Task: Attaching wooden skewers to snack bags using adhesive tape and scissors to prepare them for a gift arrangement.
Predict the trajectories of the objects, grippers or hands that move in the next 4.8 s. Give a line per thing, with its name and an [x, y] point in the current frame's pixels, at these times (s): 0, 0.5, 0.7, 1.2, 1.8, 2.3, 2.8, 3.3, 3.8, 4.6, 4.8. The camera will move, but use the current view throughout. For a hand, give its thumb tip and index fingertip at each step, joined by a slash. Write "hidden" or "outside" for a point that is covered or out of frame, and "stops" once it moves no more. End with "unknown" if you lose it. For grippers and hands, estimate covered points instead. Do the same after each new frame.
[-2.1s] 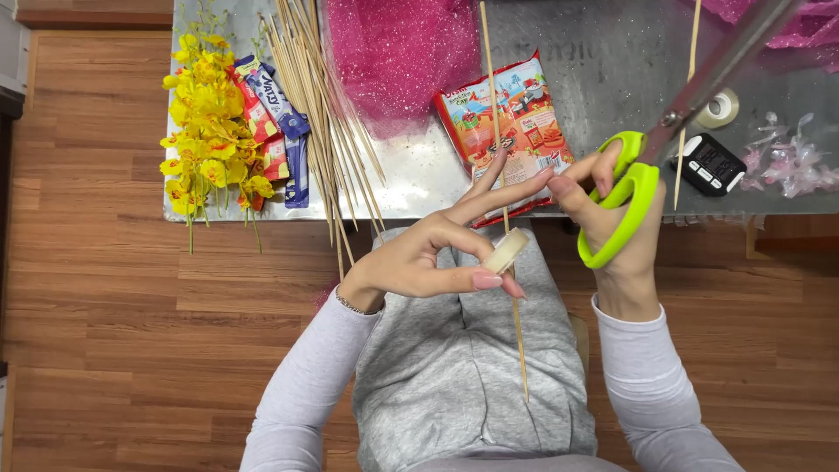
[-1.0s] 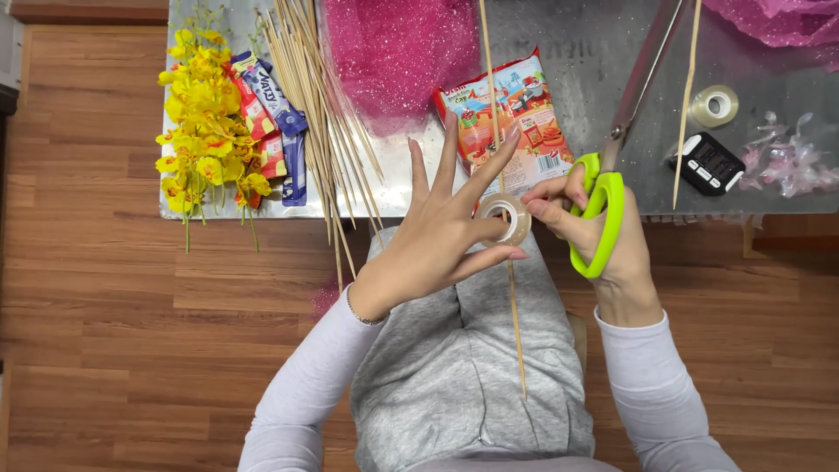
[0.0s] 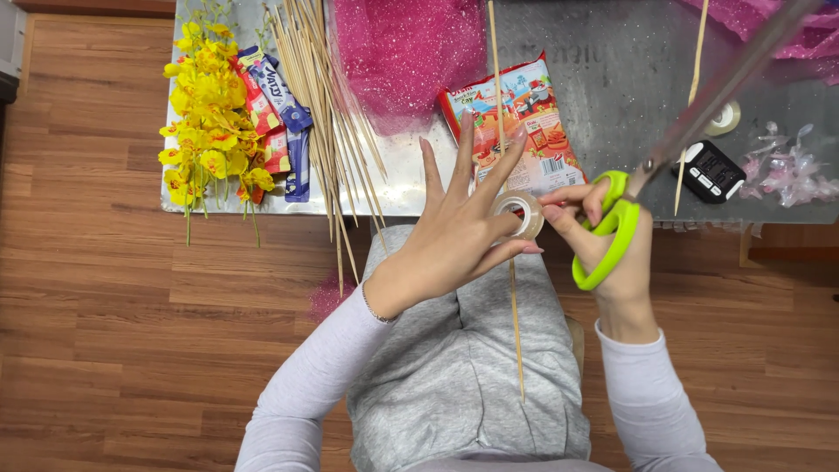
green-handled scissors: [648, 167] [593, 154] [589, 138] [594, 149] [607, 124] [621, 125] [633, 130] [611, 159] [624, 165] [601, 133] [628, 127]
clear tape roll: [516, 215] [510, 212] [510, 205] [502, 195] [507, 199] [510, 198] [512, 189] [509, 192] stops
left hand: [537, 250]/[512, 226] [532, 245]/[499, 227] [532, 237]/[496, 220] [520, 219]/[495, 211] [526, 228]/[498, 217] [530, 226]/[499, 211] [535, 217]/[499, 207] [532, 218]/[500, 209] [526, 215]/[504, 211] [532, 231]/[494, 220] [527, 228]/[492, 220]
right hand: [549, 216]/[595, 222] [537, 207]/[564, 211] [537, 201]/[556, 198] [534, 199]/[565, 197] [534, 202]/[567, 190] [538, 195]/[571, 189] [543, 182]/[568, 187] [536, 191]/[560, 200] [539, 193]/[560, 194] [535, 193]/[559, 194] [551, 190]/[569, 181]

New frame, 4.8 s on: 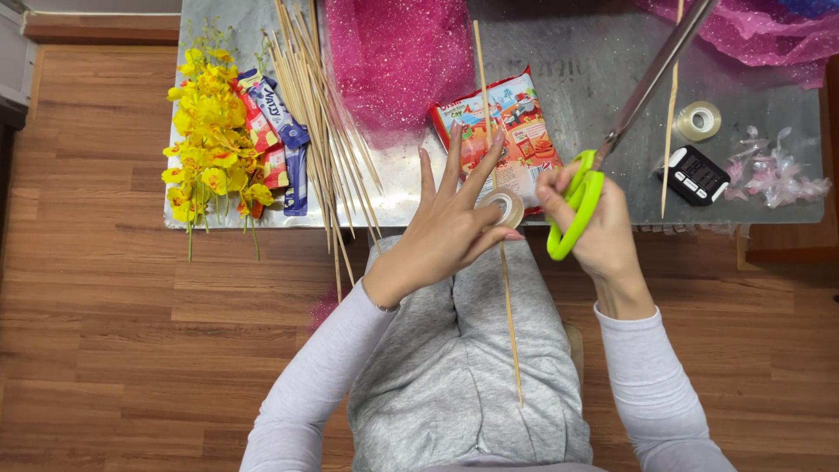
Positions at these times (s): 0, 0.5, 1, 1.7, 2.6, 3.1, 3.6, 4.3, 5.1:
green-handled scissors: [611, 139] [547, 175] [532, 171] [574, 142] [569, 118] [599, 231] [571, 268] [581, 258] [601, 266]
clear tape roll: [501, 208] [499, 209] [499, 209] [485, 220] [504, 240] [476, 220] [461, 224] [462, 225] [448, 233]
left hand: [519, 238]/[485, 231] [522, 240]/[488, 222] [522, 234]/[487, 223] [512, 210]/[498, 247] [534, 249]/[513, 276] [494, 230]/[479, 259] [489, 246]/[464, 264] [491, 248]/[465, 265] [447, 237]/[429, 273]
right hand: [541, 200]/[557, 191] [527, 213]/[526, 201] [522, 214]/[529, 202] [539, 192]/[545, 185] [538, 154]/[554, 149] [584, 290]/[578, 244] [587, 325]/[595, 309] [589, 325]/[594, 297] [618, 323]/[633, 281]

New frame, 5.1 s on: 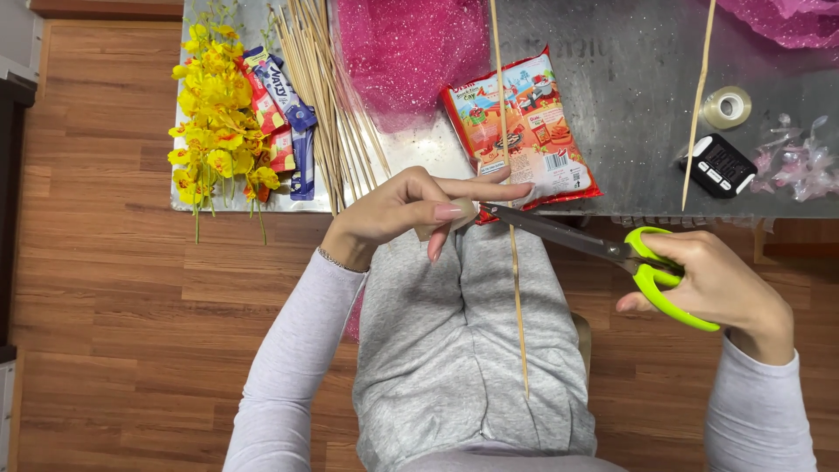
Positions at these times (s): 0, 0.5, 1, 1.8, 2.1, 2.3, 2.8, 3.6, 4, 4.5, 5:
green-handled scissors: [616, 252] [604, 279] [618, 97] [584, 70] stops
clear tape roll: [458, 212] [450, 194] [420, 125] [447, 99] [480, 98] [481, 99] [629, 64] [609, 101] stops
left hand: [455, 217]/[437, 256] [443, 187]/[434, 236] [374, 99]/[387, 142] [404, 87]/[455, 59] [436, 85]/[500, 99] [438, 85]/[508, 98] [369, 71]/[465, 29] [347, 89]/[419, 29] [378, 133]/[446, 51] [478, 215]/[496, 93] [465, 219]/[462, 125]
right hand: [631, 311]/[649, 268] [625, 340]/[628, 294] [609, 141]/[625, 148] [627, 92]/[633, 73] [465, 145]/[484, 122] [468, 137]/[490, 104] [625, 85]/[645, 71] [535, 167]/[536, 143] [498, 184]/[499, 176] [482, 202]/[465, 179] [495, 188]/[473, 191]

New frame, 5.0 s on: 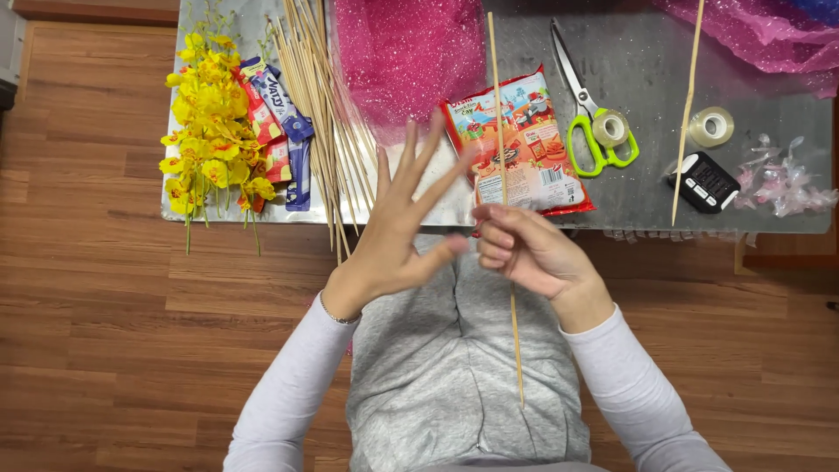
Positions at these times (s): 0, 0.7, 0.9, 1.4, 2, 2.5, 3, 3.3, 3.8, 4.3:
long wooden skewer: [506, 207] [508, 206] [559, 190] [561, 279] stops
left hand: [475, 245]/[472, 154] [478, 193]/[473, 152] [479, 178]/[473, 130] [514, 175]/[511, 133] [530, 181]/[516, 132] [546, 191]/[516, 129] stops
right hand: [499, 211]/[478, 213] [496, 137]/[522, 75] [542, 136]/[600, 67] [546, 232]/[570, 180] [544, 240]/[573, 181] [545, 242]/[570, 185] [570, 159]/[573, 152] [520, 127]/[519, 127] [518, 120]/[516, 121] [514, 123]/[515, 119]

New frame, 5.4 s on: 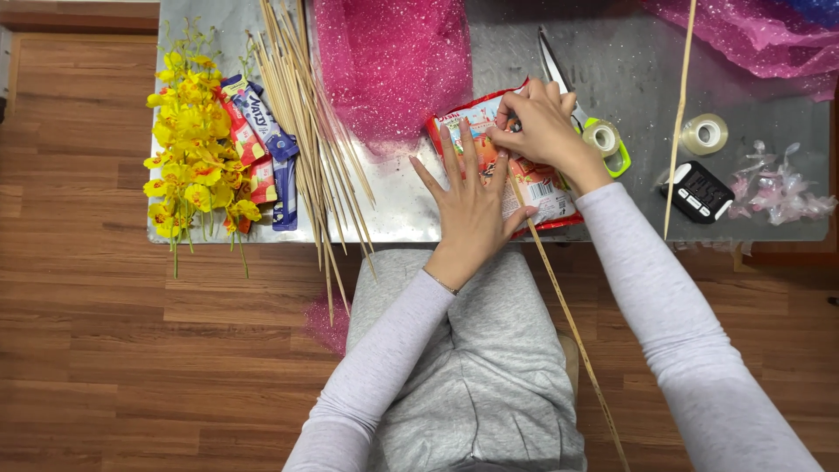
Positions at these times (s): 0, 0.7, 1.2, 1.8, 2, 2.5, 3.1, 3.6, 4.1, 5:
long wooden skewer: [561, 299] [562, 302] [557, 302] [552, 301] [553, 302] [552, 297] [553, 299] [552, 302] [544, 303] [558, 334]
left hand: [538, 207]/[502, 140] [538, 205]/[500, 142] [534, 208]/[497, 139] [534, 207]/[499, 145] [533, 207]/[498, 146] [530, 209]/[500, 153] [531, 210]/[503, 152] [498, 183]/[488, 129] [513, 209]/[460, 134] [389, 201]/[447, 113]
right hand: [493, 137]/[509, 129] [485, 133]/[506, 125] [505, 127]/[514, 126] [503, 133]/[517, 125] [499, 133]/[523, 114] [495, 129]/[531, 107] [509, 117]/[540, 104] [502, 139]/[499, 132] [501, 142]/[502, 123] [580, 156]/[524, 142]

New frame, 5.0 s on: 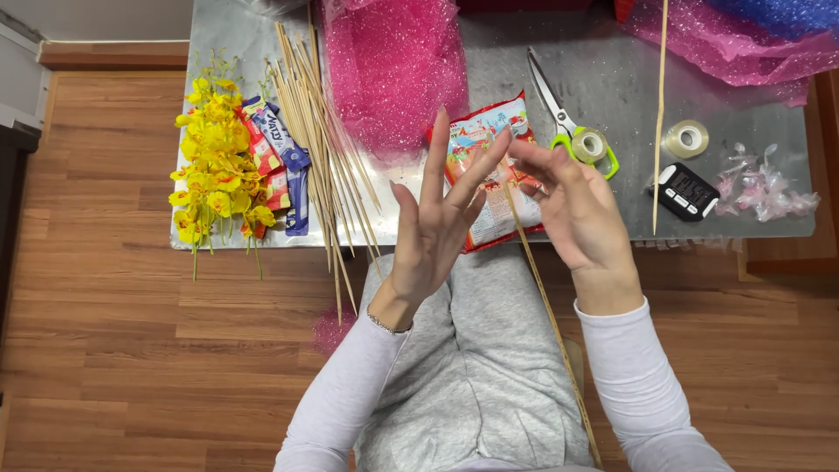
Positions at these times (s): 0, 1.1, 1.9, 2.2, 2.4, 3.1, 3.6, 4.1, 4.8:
long wooden skewer: [551, 315] [541, 297] [543, 289] [550, 290] stops
left hand: [395, 180]/[446, 111] [527, 215]/[500, 163] [530, 215]/[501, 164] stops
right hand: [564, 149]/[516, 142] [503, 150]/[503, 144] [502, 152]/[501, 146] [498, 153]/[500, 147] [498, 154]/[503, 148] [492, 158]/[504, 154] [492, 157]/[507, 156] [490, 153]/[508, 154] [504, 154]/[508, 154]

